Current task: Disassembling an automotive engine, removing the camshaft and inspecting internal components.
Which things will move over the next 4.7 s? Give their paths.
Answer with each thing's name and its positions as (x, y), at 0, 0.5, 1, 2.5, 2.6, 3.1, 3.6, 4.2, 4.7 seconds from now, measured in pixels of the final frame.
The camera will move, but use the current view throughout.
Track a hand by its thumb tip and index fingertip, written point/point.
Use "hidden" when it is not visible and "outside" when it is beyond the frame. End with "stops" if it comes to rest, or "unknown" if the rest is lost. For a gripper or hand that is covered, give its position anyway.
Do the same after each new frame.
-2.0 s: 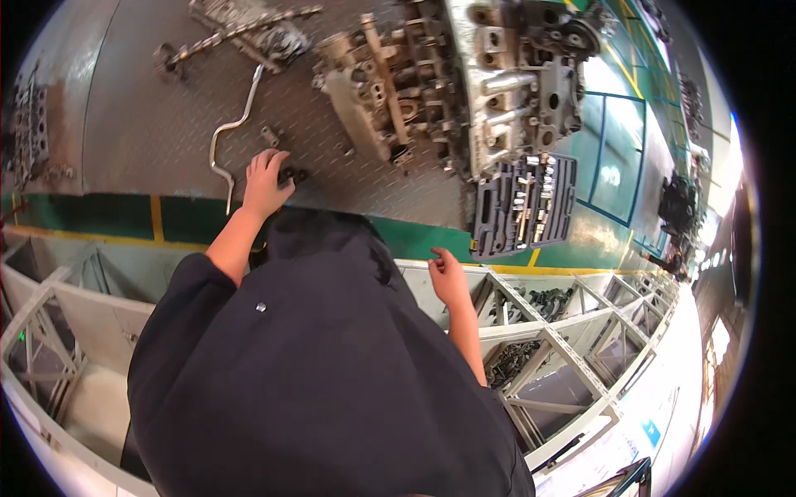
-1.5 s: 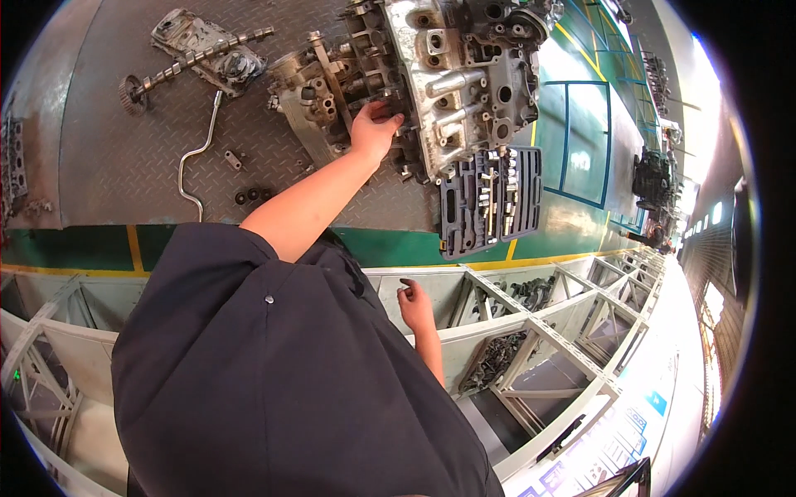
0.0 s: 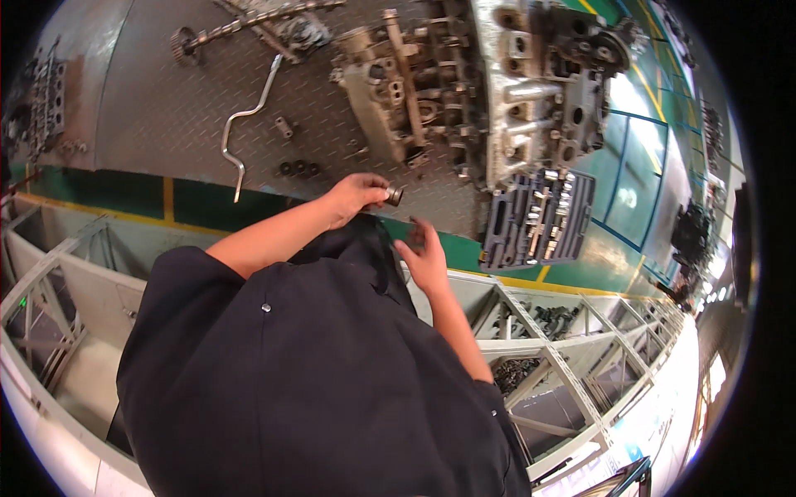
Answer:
dark round valve tappet: (393, 195) (287, 195) (306, 164) hidden hidden (316, 169) stops
dark round valve tappet: hidden hidden hidden hidden (388, 148) (262, 182) (266, 173) hidden hidden
left hand: (385, 193)/(389, 189) (267, 207)/(275, 199) (234, 198)/(240, 185) (415, 122)/(414, 122) (386, 137)/(389, 137) (270, 189)/(257, 165) (264, 179)/(267, 159) (439, 43)/(432, 32) (463, 33)/(447, 32)
right hand: (398, 244)/(415, 221) (289, 204)/(287, 182) (298, 183)/(297, 154) (463, 286)/(467, 280) (460, 280)/(464, 274) (460, 263)/(463, 256) (423, 268)/(429, 258) (379, 303)/(386, 296) (378, 310)/(383, 304)

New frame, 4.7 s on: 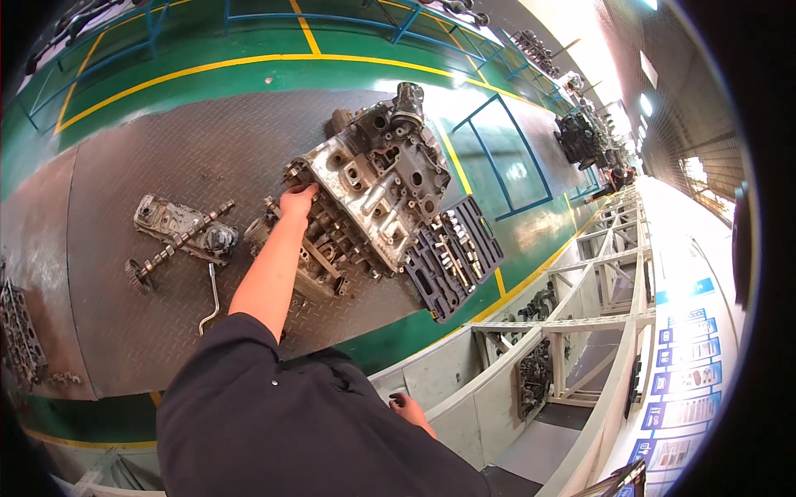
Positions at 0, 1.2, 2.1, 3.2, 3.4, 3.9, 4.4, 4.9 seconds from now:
dark round valve tappet: hidden hidden (232, 339) (243, 358) hidden hidden hidden hidden
left hand: (316, 185)/(307, 189) (298, 185)/(291, 185) (229, 327)/(233, 333) (247, 364)/(245, 342) (256, 362)/(256, 344) (305, 192)/(301, 190) (301, 175)/(298, 181) (302, 172)/(300, 181)
right hand: (390, 402)/(391, 396) (385, 390)/(387, 383) (368, 385)/(369, 379) (389, 388)/(387, 385) (383, 391)/(382, 388) (396, 395)/(393, 396) (405, 396)/(404, 395) (416, 369)/(414, 369)

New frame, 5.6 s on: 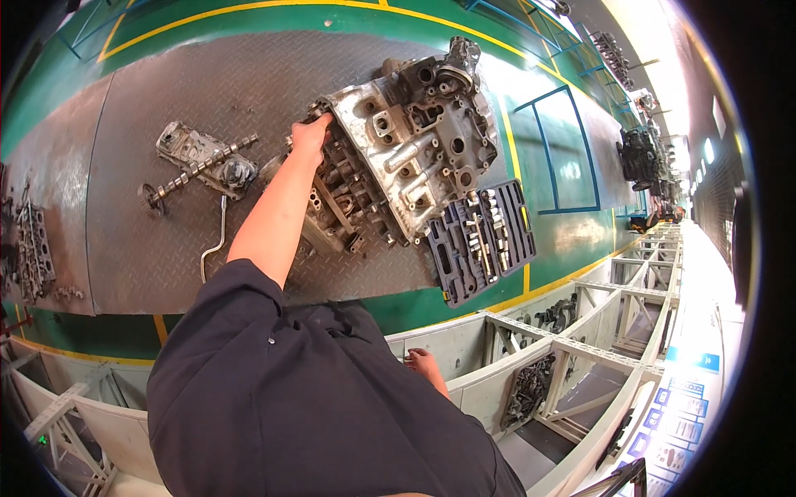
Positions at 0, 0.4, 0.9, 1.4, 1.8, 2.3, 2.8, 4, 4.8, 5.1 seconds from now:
silver speed handle wrench: (213, 250) (213, 250) (213, 250) (213, 250) (213, 250) (211, 249) (205, 293) (479, 259) (487, 249) (491, 243)
dark round valve tappet: hidden hidden (217, 276) (225, 275) (240, 280) (240, 280) (240, 280) hidden hidden hidden
left hand: (329, 116)/(319, 123) (326, 121)/(313, 128) (227, 281)/(226, 270) (231, 280)/(227, 265) (218, 267)/(212, 253) (206, 265)/(201, 261) (205, 305)/(197, 311) (468, 264)/(463, 275) (474, 220)/(469, 209) (465, 199)/(461, 185)
right hand: (410, 350)/(407, 349) (406, 354)/(405, 354) (398, 358)/(397, 356) (384, 345)/(383, 343) (383, 372)/(382, 371) (367, 370)/(367, 367) (383, 344)/(379, 343) (472, 306)/(468, 313) (497, 279)/(496, 274) (517, 267)/(516, 263)

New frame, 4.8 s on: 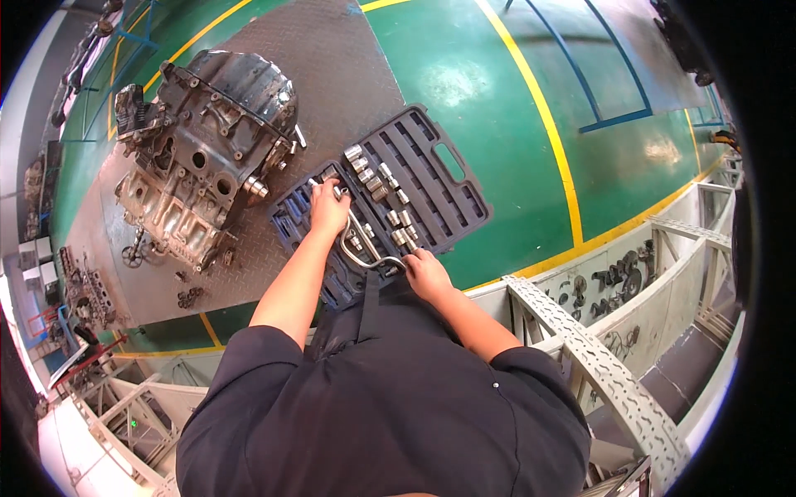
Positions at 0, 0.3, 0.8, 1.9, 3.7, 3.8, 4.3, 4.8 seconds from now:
chrome socket extension bar: (300, 135) (300, 135) (300, 135) (293, 129) (321, 161) (330, 181) (360, 206) (373, 198)
left hand: (344, 196)/(335, 182) (326, 172)/(319, 156) (322, 144)/(305, 133) (315, 141)/(298, 131) (315, 153)/(325, 153) (328, 172)/(336, 174) (365, 226)/(358, 224) (318, 274)/(318, 277)
right hand: (409, 268)/(408, 261) (437, 247)/(436, 242) (468, 269)/(468, 265) (463, 257)/(460, 255) (485, 252)/(484, 250) (487, 252)/(486, 249) (468, 196)/(468, 192) (471, 158)/(478, 162)

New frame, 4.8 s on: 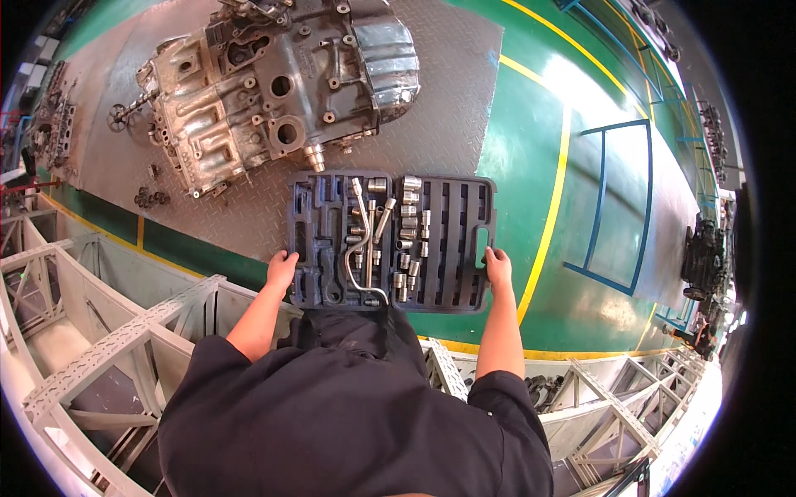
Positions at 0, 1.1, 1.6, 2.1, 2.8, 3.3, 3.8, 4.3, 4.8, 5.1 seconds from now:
silver speed handle wrench: (356, 246) (393, 251) (406, 253) (501, 253) (505, 249) (509, 261) (508, 265) (505, 260) (498, 271) (485, 274)
dark blue socket set case: (391, 242) (400, 244) (413, 248) (485, 242) (506, 241) (513, 253) (502, 242) (511, 254) (504, 268) (490, 287)
left hand: (294, 255)/(289, 255) (346, 255)/(332, 246) (345, 249)/(346, 257) (447, 232)/(445, 239) (468, 209)/(461, 215) (486, 217)/(478, 218) (472, 223)/(468, 227) (490, 200)/(486, 203) (491, 212)/(488, 212) (485, 219)/(482, 217)
right hand: (487, 247)/(488, 252) (474, 229)/(467, 227) (478, 239)/(481, 249) (555, 248)/(549, 250) (562, 253)/(554, 256) (569, 274)/(559, 274) (564, 276)/(555, 270) (552, 290)/(544, 287) (539, 307)/(532, 301) (530, 328)/(524, 322)

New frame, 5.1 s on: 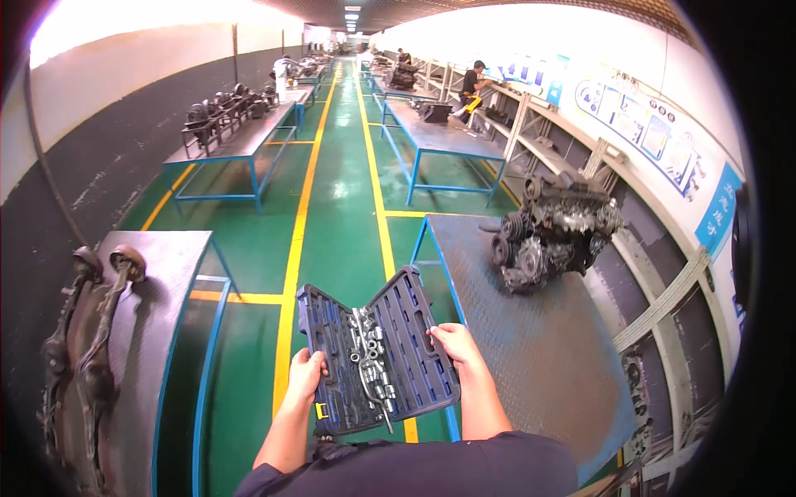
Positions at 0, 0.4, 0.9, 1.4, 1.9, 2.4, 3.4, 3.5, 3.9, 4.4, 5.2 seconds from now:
silver speed handle wrench: (366, 360) (362, 322) (358, 221) (360, 167) (361, 136) (363, 119) (387, 108) (388, 107) (384, 100) (363, 91) (351, 83)
dark blue socket set case: (376, 358) (376, 322) (367, 219) (366, 166) (365, 135) (367, 118) (390, 108) (390, 107) (386, 100) (366, 91) (353, 83)
left hand: (323, 351)/(323, 352) (322, 307)/(323, 310) (331, 211)/(332, 214) (343, 158)/(342, 163) (343, 131)/(342, 134) (350, 114)/(349, 116) (379, 106)/(378, 108) (381, 104)/(380, 107) (376, 98)/(374, 99) (355, 89)/(355, 91) (343, 82)/(343, 84)
right hand: (432, 327)/(429, 333) (433, 301)/(428, 306) (413, 210)/(411, 214) (405, 163)/(403, 166) (393, 132)/(391, 136) (390, 119)/(389, 122) (405, 108)/(404, 111) (405, 107)/(404, 109) (401, 100)/(400, 103) (380, 90)/(380, 92) (364, 82)/(364, 83)

